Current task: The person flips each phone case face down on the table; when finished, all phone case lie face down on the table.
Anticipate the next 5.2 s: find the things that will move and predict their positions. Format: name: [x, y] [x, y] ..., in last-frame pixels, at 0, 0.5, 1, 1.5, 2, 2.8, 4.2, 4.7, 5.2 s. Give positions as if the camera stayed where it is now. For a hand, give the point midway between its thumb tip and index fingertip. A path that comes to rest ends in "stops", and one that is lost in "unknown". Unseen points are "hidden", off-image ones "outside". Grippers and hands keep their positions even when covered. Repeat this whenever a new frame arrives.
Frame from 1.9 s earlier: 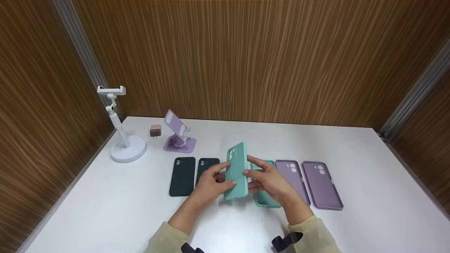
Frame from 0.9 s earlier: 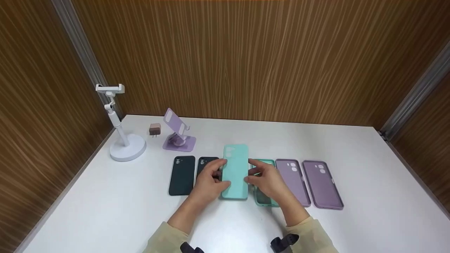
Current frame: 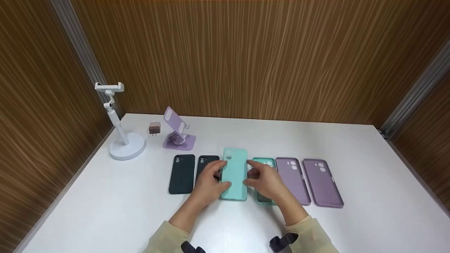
left hand: [232, 170] [232, 172] [233, 171] [249, 173] [265, 181] [263, 187] stops
right hand: [250, 169] [250, 170] [255, 164] [279, 166] [282, 173] [280, 175] [279, 171] [281, 169] [283, 169]

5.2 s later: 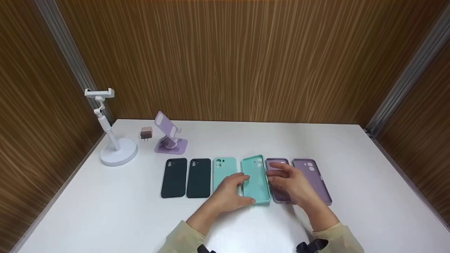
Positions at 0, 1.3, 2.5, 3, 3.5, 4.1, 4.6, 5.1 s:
mint green phone case: [255, 179] [257, 177] [257, 177] [256, 176] [255, 175] [254, 174] [257, 169] [258, 170]
left hand: [255, 186] [265, 181] [265, 176] [263, 173] [261, 171] [255, 168] [252, 164] [250, 166]
right hand: [273, 169] [272, 169] [265, 168] [264, 168] [263, 169] [263, 170] [267, 167] [269, 167]

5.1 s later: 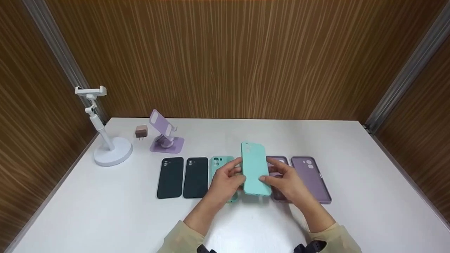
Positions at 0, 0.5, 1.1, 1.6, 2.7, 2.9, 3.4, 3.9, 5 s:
mint green phone case: [256, 169] [255, 172] [254, 174] [254, 175] [252, 177] stops
left hand: [248, 165] [247, 168] [246, 171] [246, 173] [246, 175] [247, 175] [247, 175] [254, 174] [279, 183]
right hand: [268, 166] [268, 168] [267, 170] [268, 171] [267, 176] [267, 177] [267, 175] [288, 162] [296, 173]

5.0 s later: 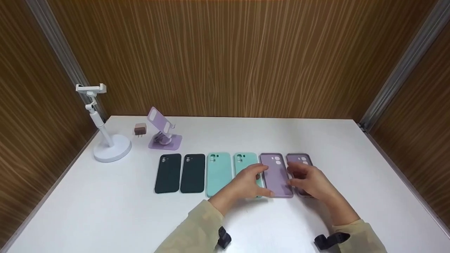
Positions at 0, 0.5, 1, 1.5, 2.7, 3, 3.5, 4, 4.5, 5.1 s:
left hand: [274, 178] [273, 180] [273, 180] [272, 180] [272, 180] [275, 175] [285, 173] [286, 174] [289, 171] [289, 170]

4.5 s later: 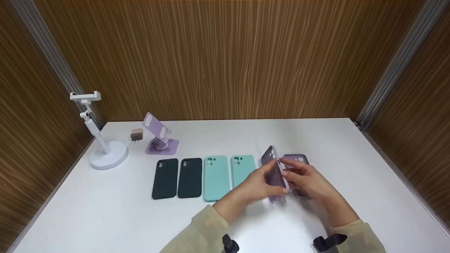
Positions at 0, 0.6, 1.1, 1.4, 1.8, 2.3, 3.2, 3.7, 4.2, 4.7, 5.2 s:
left hand: [285, 173] [285, 172] [281, 170] [279, 169] [276, 169] [273, 169] [271, 171] [270, 174] stops
right hand: [285, 165] [283, 165] [281, 168] [279, 170] [278, 171] [285, 165] [289, 167] stops

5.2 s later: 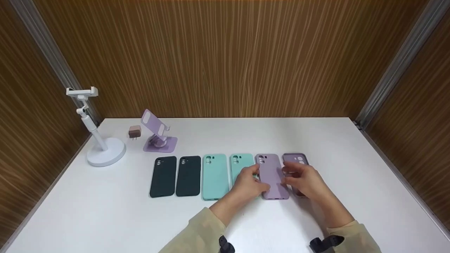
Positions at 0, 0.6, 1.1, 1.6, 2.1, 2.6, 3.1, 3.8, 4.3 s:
left hand: [267, 174] [289, 172] [301, 180] [300, 185] [300, 185] [299, 185] [298, 185] [301, 172] [311, 174]
right hand: [287, 169] [312, 158] [313, 170] [314, 173] [314, 174] [315, 170] stops

